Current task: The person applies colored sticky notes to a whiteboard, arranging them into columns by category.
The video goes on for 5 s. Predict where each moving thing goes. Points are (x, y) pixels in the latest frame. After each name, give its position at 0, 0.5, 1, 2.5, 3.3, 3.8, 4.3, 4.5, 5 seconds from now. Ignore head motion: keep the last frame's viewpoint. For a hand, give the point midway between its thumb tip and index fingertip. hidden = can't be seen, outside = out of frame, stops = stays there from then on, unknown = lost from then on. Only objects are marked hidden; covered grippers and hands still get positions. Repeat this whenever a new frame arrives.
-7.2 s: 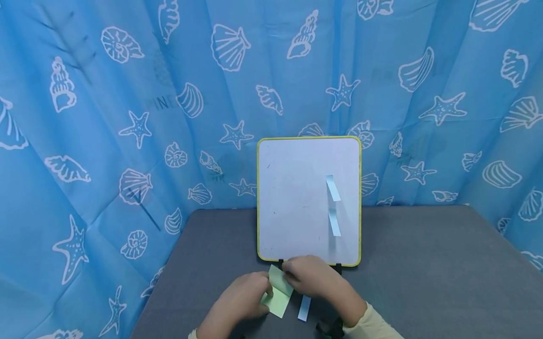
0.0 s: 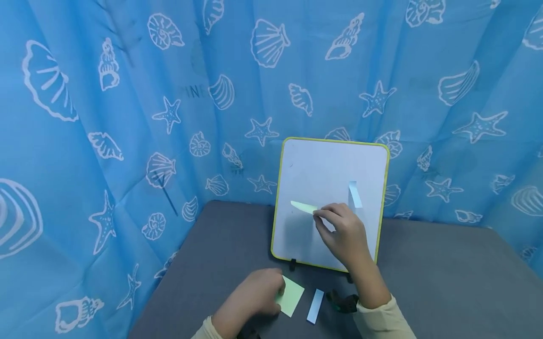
light green square sticky note: (305, 207) (308, 189) (314, 181) (311, 187) stops
left hand: (284, 304) (283, 303) (291, 293) (308, 196) (309, 199) stops
right hand: (321, 217) (322, 197) (323, 190) (317, 199) (316, 211) stops

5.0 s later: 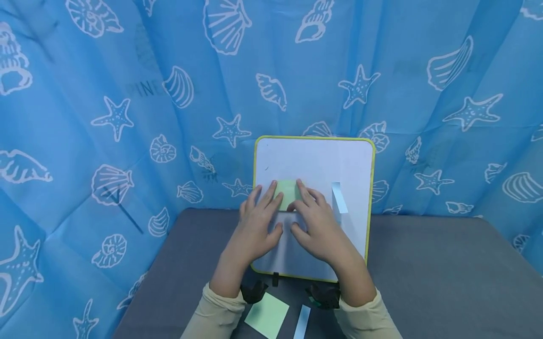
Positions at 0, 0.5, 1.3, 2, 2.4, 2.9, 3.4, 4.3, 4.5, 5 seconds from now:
left hand: (287, 208) (286, 214) (288, 249) (270, 312) (266, 320) stops
right hand: (297, 218) (291, 220) (288, 264) (285, 319) (282, 328) (280, 330) stops

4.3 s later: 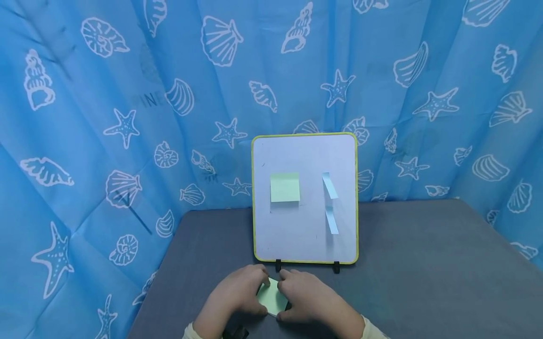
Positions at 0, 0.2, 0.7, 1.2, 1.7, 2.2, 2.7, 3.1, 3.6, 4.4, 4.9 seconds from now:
right hand: (284, 310) (285, 310) (283, 309) (285, 310) (284, 310) (285, 310) (285, 310) (284, 309) (283, 306) (287, 299) (285, 296)

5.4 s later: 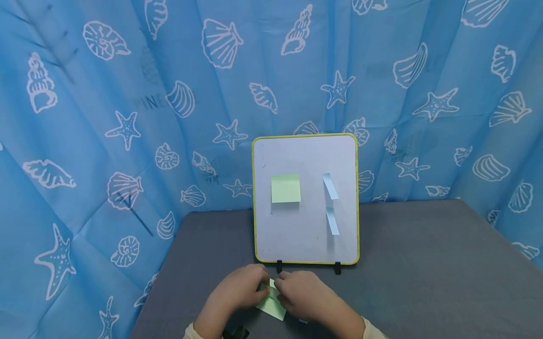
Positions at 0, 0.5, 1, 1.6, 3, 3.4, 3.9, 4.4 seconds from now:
light green square sticky note: (275, 292) (274, 290) (276, 286) (277, 284) (280, 280) (281, 280) (282, 278) (283, 276)
left hand: (274, 295) (274, 292) (269, 300) stops
right hand: (286, 297) (288, 294) (291, 289) (291, 287) (292, 282) (294, 282) (297, 279) (299, 277)

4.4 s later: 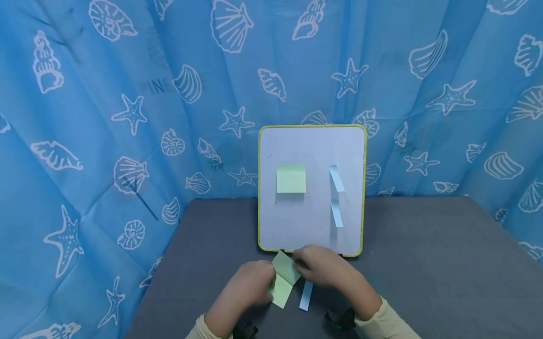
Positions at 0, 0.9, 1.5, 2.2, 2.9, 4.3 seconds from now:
light green square sticky note: (286, 266) (287, 262) (289, 244) (291, 234) (294, 223) (296, 212)
right hand: (303, 268) (305, 263) (304, 249) (308, 237) (310, 233) (312, 225)

